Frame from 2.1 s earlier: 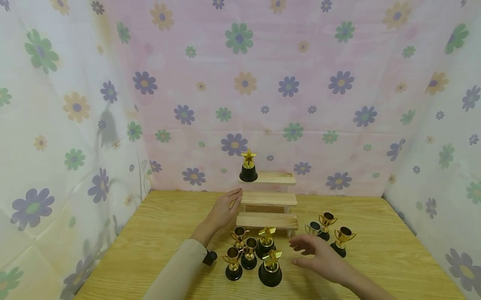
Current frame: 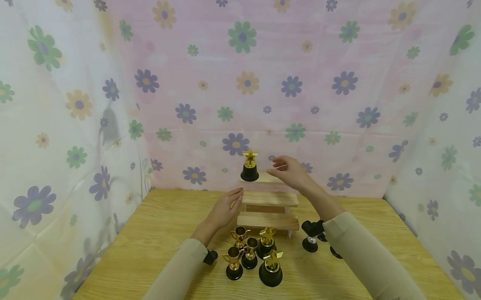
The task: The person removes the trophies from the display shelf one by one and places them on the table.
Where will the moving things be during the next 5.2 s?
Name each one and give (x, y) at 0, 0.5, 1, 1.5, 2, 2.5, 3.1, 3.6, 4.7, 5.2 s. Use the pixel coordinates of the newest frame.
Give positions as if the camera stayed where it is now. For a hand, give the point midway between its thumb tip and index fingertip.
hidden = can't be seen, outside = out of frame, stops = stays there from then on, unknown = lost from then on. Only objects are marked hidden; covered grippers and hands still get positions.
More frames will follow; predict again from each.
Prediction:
gold star trophy with black base: (250, 166) (250, 166) (250, 167) (250, 166) (251, 167) (254, 166) (269, 175) (277, 182) (288, 194) (290, 205)
right hand: (265, 166) (253, 166) (247, 166) (245, 164) (245, 165) (250, 164) (263, 173) (272, 180) (281, 192) (283, 204)

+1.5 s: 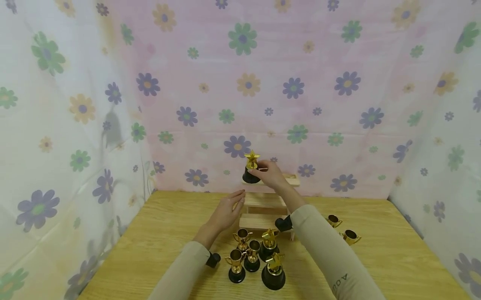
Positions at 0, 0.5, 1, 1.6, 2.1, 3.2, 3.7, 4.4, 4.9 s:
gold star trophy with black base: (252, 168) (252, 169) (256, 168) (271, 177) (279, 184) (290, 196) (292, 207) (296, 229) (297, 244)
right hand: (247, 166) (246, 167) (252, 166) (264, 175) (273, 183) (283, 195) (284, 207) (289, 227) (291, 242)

